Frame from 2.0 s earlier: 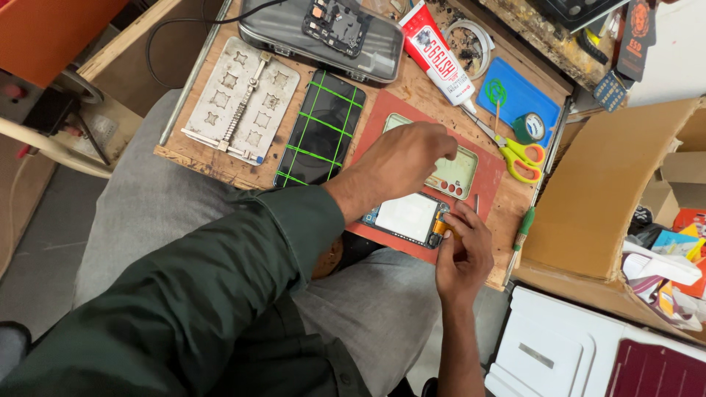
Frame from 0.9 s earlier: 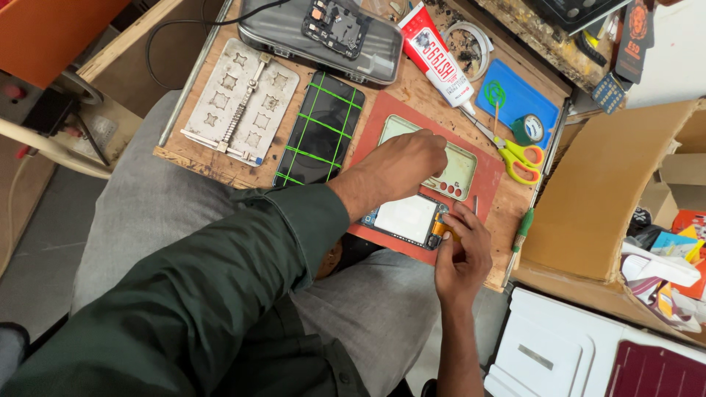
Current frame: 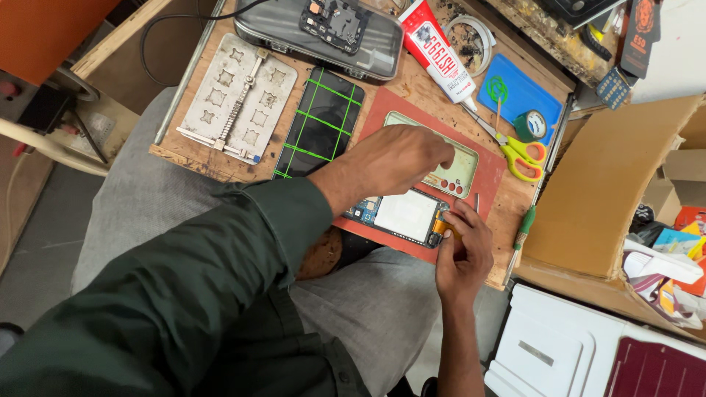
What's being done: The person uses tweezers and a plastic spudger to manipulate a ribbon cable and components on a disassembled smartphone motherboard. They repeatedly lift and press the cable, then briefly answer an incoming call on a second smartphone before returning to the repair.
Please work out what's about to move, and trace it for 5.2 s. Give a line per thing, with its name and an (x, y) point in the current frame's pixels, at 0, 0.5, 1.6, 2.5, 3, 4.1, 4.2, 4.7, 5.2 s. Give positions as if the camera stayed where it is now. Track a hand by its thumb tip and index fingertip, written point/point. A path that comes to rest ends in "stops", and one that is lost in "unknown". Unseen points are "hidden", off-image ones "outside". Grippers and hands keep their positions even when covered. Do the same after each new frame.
left hand: (427, 165)/(440, 162) (424, 172)/(426, 165) (425, 173)/(418, 170) (425, 164)/(422, 169) (426, 164)/(423, 170) (425, 171)/(423, 172) (425, 172)/(422, 172) (426, 172)/(424, 170) (424, 161)/(426, 164)

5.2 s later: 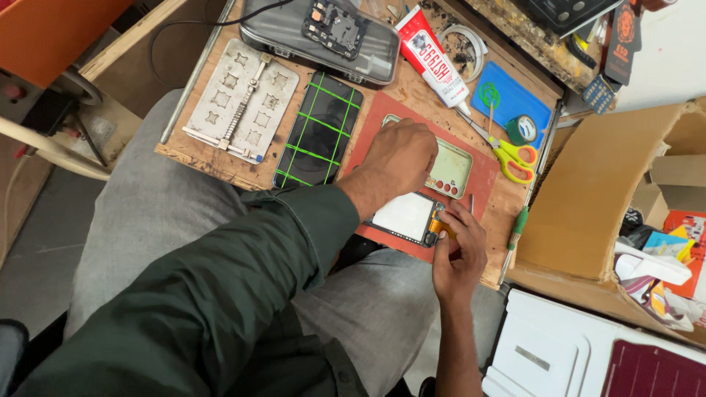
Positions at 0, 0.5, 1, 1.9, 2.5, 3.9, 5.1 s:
metal tweezers: (471, 204) (471, 204) (471, 204) (471, 204) (471, 204) (471, 204) (474, 229)
orange ribbon cable: (436, 225) (436, 223) (437, 224) (437, 225) (438, 225) (451, 231) (451, 231)
left hand: (421, 164)/(422, 166) (427, 167)/(419, 164) (422, 163)/(423, 158) (406, 194)/(414, 187) (407, 195)/(422, 177) (347, 239)/(369, 204) (345, 235)/(369, 205)
right hand: (445, 237)/(443, 215) (444, 235)/(442, 212) (446, 236)/(443, 213) (446, 238)/(444, 215) (446, 238)/(444, 215) (401, 258)/(399, 252) (472, 238)/(479, 235)

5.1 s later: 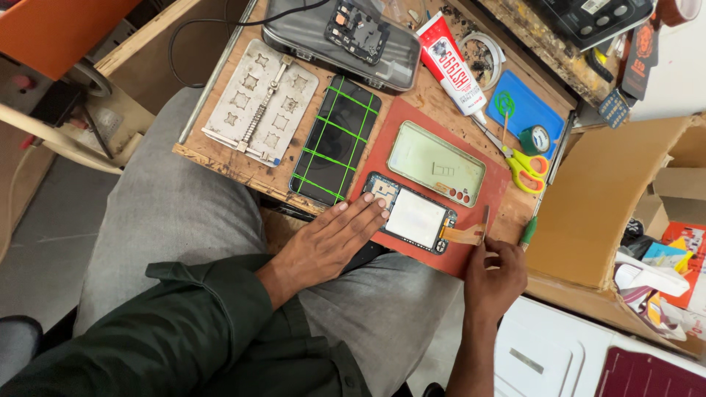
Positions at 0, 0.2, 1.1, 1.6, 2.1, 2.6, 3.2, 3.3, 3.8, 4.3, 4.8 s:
metal tweezers: (484, 234) (514, 276) (465, 238) (470, 235) stops
right hand: (482, 243)/(489, 240) (498, 277)/(514, 274) (459, 247)/(480, 234) (468, 250)/(478, 244) (469, 248)/(478, 250) (477, 248)/(479, 238) (461, 249)/(468, 241) (462, 248)/(468, 240) (469, 250)/(478, 260) (475, 246)/(474, 238) (463, 249)/(467, 243)

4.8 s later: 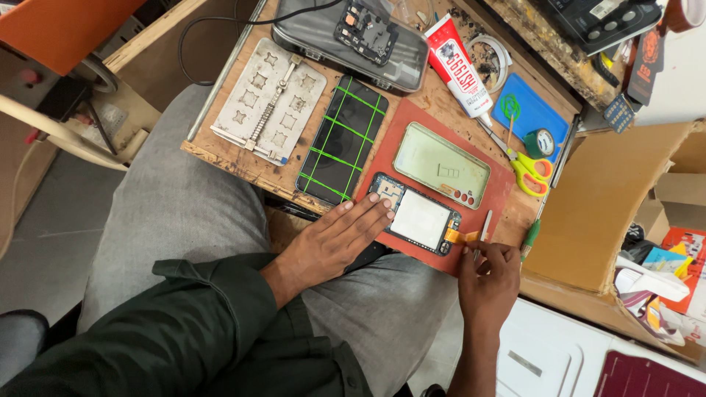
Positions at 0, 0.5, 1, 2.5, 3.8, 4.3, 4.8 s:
left hand: (362, 236)/(389, 211) (363, 237)/(389, 211) (362, 239)/(388, 213) (339, 214)/(327, 155) (343, 206)/(332, 155) (340, 205)/(331, 152) (344, 210)/(330, 152)
right hand: (468, 249)/(472, 244) (481, 248)/(482, 263) (490, 250)/(495, 242) (478, 249)/(485, 237) (468, 248)/(466, 236) stops

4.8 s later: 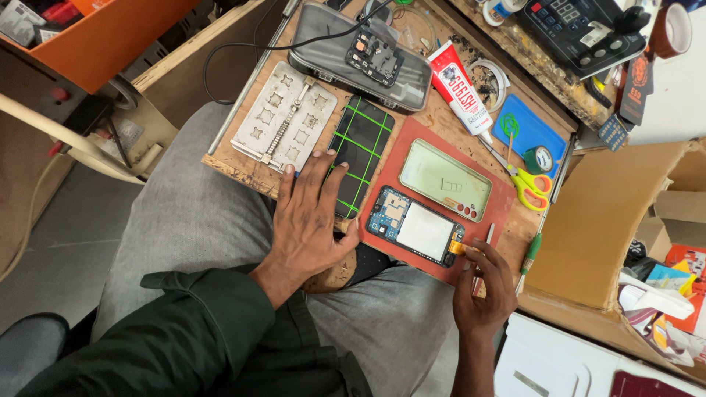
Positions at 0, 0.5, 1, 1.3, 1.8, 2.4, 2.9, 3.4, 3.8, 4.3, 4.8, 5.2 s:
smartphone with red call screen: hidden hidden hidden hidden hidden hidden (510, 294) (546, 283) (549, 280) (526, 269) (515, 267) (517, 268)
green-handled screwdriver: (531, 256) (531, 256) (531, 256) (531, 256) (531, 256) (531, 256) (531, 256) hidden hidden hidden hidden (539, 273)
right hand: (472, 262)/(471, 249) (472, 263)/(470, 249) (428, 270)/(425, 261) (383, 301)/(377, 294) (323, 367)/(315, 348) (376, 357)/(362, 322) (522, 345)/(493, 290) (542, 316)/(545, 280) (566, 300)/(557, 281) (546, 282)/(547, 269) (542, 282)/(530, 273) (540, 279)/(524, 275)

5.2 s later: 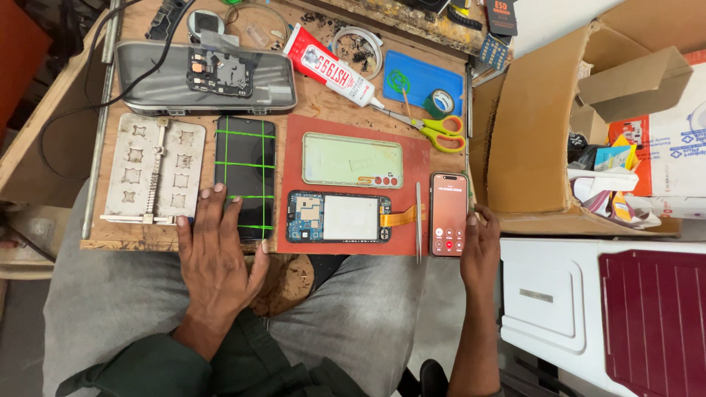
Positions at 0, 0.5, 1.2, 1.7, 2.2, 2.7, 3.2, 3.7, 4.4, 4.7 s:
green-handled screwdriver: (472, 212) (485, 168) (411, 71) (435, 100) stops
orange ribbon cable: (397, 218) (397, 218) (397, 218) (400, 214) (393, 216) (391, 226) (386, 217) (380, 224) (386, 222) (386, 222)
left hand: (261, 239)/(234, 198) (265, 242)/(237, 200) (267, 253)/(231, 214) (326, 255)/(315, 186) (318, 247)/(317, 191) (311, 244)/(318, 189) (306, 246)/(311, 188) (307, 250)/(315, 203) (296, 251)/(302, 198) (296, 250)/(301, 196)
right hand: (475, 217)/(464, 217) (478, 198)/(479, 185) (435, 118)/(436, 83) (390, 250)/(414, 197) (385, 248)/(409, 195) (376, 252)/(401, 207) (374, 245)/(395, 200) (372, 252)/(390, 207) (459, 260)/(456, 254) (448, 261)/(448, 260)

